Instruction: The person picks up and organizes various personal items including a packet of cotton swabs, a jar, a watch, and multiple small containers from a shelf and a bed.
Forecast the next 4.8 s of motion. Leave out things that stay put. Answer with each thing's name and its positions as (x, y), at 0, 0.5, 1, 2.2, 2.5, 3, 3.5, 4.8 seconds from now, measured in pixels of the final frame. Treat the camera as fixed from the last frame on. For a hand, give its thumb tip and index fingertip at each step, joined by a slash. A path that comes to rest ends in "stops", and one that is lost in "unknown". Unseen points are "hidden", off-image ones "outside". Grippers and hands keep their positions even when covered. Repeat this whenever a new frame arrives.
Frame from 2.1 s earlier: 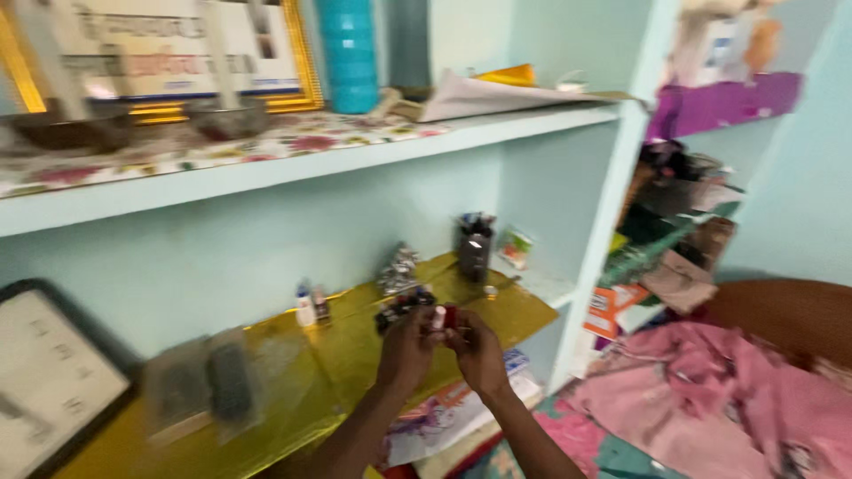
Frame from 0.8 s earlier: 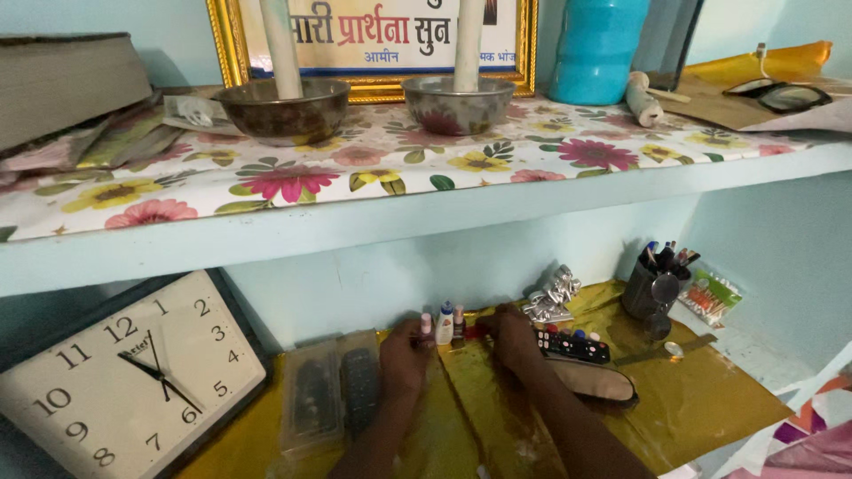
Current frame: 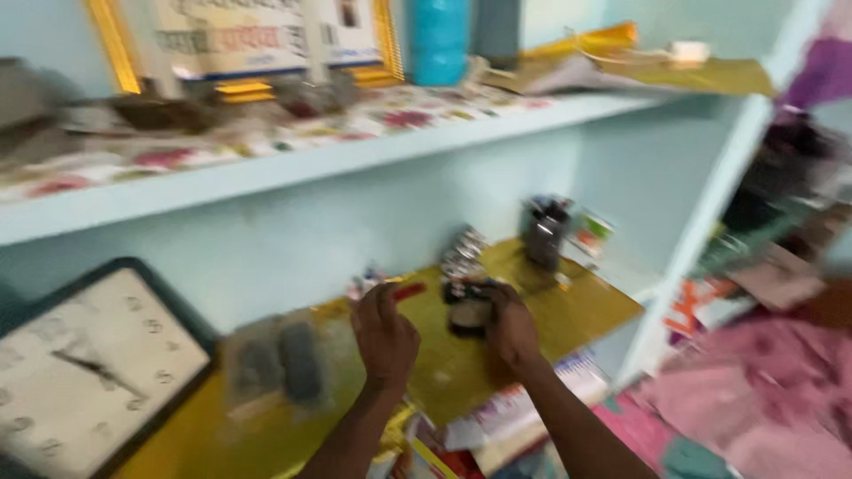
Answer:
left hand: (393, 316)/(388, 284) outside outside outside outside outside outside outside
right hand: (492, 315)/(481, 291) outside outside outside outside outside outside outside

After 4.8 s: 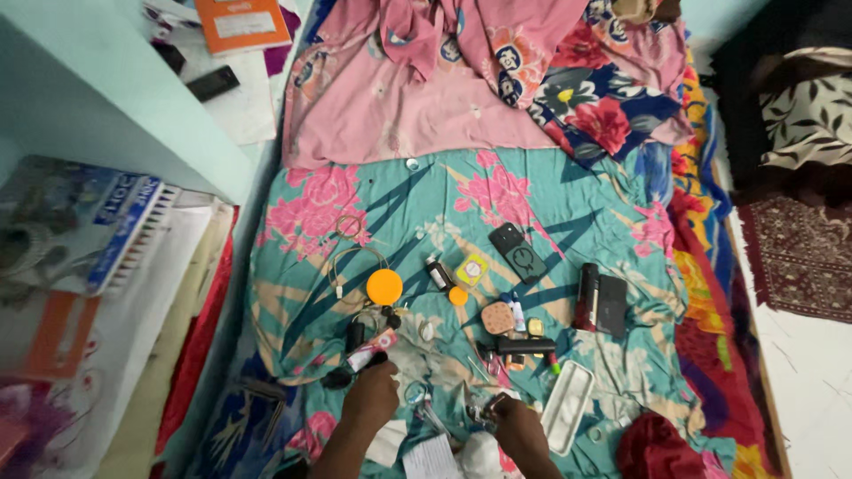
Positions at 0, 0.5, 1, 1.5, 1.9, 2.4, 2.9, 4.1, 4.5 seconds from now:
black-headed keys: (391, 318) (391, 318) (403, 324) (409, 325) (414, 316) (407, 316) (367, 317) hidden hidden
keys with black and blue tag: (495, 404) (484, 383) (474, 363) (464, 344) (433, 300) (484, 274) (451, 454) hidden hidden
left hand: (395, 382)/(394, 372) (396, 344)/(392, 317) (395, 332)/(394, 321) (397, 331)/(397, 327) (412, 307)/(406, 307) (417, 272)/(420, 270) (357, 238)/(355, 230) unknown
right hand: (496, 413)/(493, 410) (482, 404)/(481, 384) (490, 395)/(494, 389) (457, 341)/(466, 335) (432, 309)/(439, 298) (473, 275)/(476, 264) (447, 227)/(457, 200) unknown

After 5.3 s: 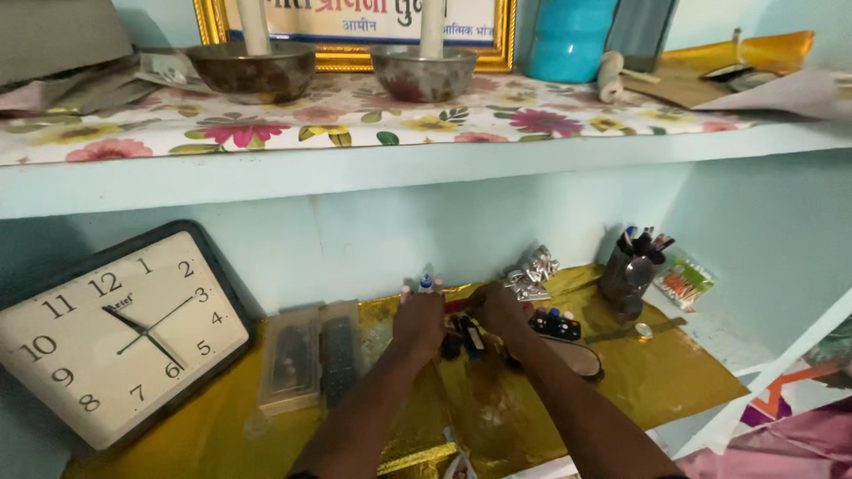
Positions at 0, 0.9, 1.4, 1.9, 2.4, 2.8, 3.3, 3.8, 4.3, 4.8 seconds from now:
large orange-lidded jar: outside outside outside outside outside outside outside outside (712, 385) (394, 346)
small orange-lidded jar: outside outside outside outside outside outside outside outside (742, 383) (400, 347)
left hand: (435, 319)/(434, 292) (721, 472)/(711, 461) outside outside outside outside outside outside outside/(771, 390) (417, 406)/(384, 345)
right hand: (466, 313)/(470, 306) (742, 478)/(738, 471) outside outside outside outside outside outside (822, 436)/(790, 402) (421, 403)/(406, 353)

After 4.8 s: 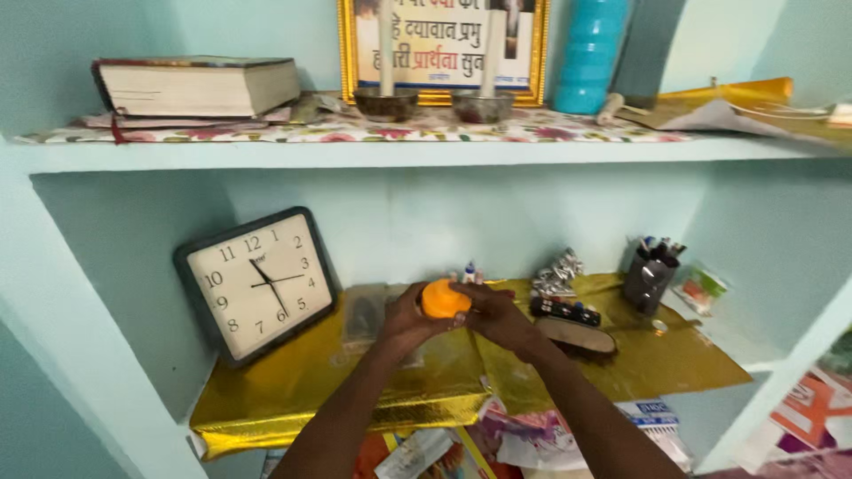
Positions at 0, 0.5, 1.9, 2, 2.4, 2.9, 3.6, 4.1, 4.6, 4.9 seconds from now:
large orange-lidded jar: (443, 301) (432, 308) (224, 373) (221, 374) (227, 374) (233, 374) (223, 368) (219, 372) (224, 369) (232, 375)
small orange-lidded jar: (449, 293) (435, 302) (223, 357) (218, 360) (224, 361) (234, 356) (224, 351) (220, 355) (225, 353) (233, 362)
left hand: (458, 322)/(439, 287) (439, 323)/(415, 291) (228, 407)/(210, 363) (225, 408)/(206, 360) (221, 406)/(218, 368) (227, 416)/(201, 380) (210, 423)/(203, 375) (203, 427)/(189, 380) (208, 424)/(204, 376) (222, 389)/(198, 365)
right hand: (462, 319)/(454, 288) (445, 314)/(433, 294) (232, 392)/(218, 356) (228, 390)/(209, 357) (222, 368)/(227, 365) (237, 401)/(245, 350) (248, 395)/(247, 351) (235, 399)/(235, 355) (247, 401)/(245, 357) (291, 382)/(293, 340)

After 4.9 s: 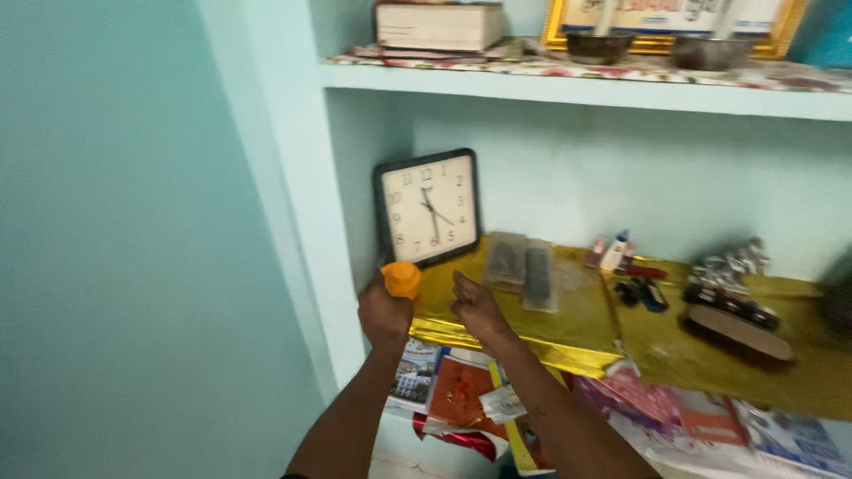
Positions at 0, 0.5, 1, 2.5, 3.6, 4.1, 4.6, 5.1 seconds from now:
left hand: (406, 294)/(391, 273) (636, 335)/(631, 297) outside outside outside outside outside outside
right hand: (452, 306)/(456, 273) (653, 353)/(670, 325) outside outside outside outside outside outside

